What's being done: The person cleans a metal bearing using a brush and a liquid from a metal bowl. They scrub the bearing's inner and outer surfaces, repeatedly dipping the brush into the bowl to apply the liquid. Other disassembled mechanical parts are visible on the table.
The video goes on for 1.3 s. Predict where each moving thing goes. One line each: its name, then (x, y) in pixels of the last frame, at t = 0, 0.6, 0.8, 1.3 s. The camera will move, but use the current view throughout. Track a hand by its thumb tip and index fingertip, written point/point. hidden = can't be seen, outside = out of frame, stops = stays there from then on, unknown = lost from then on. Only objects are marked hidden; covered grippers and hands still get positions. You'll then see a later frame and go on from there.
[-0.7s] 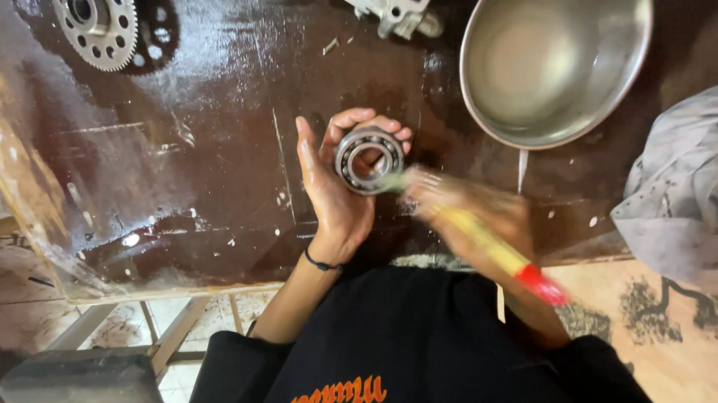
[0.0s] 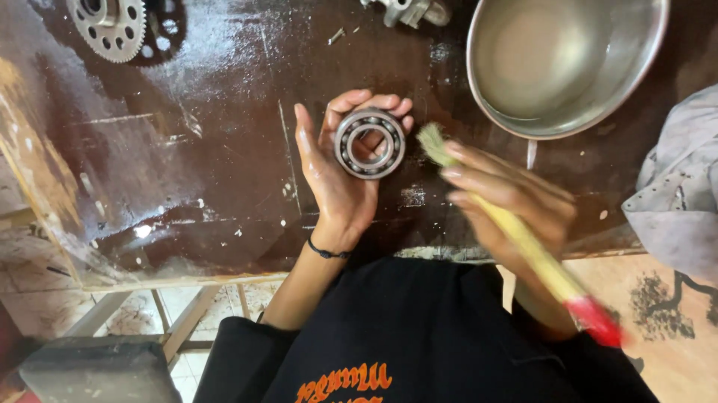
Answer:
steel ball bearing: (369, 143) (391, 149) stops
yellow brush with red tip: (518, 233) (493, 193) (438, 246) (483, 205)
left hand: (291, 109)/(362, 98) (316, 109)/(396, 109) (309, 108)/(392, 107) (311, 103)/(398, 108)
right hand: (448, 186)/(456, 172) (430, 154)/(433, 131) (390, 214)/(379, 188) (422, 159)/(431, 134)

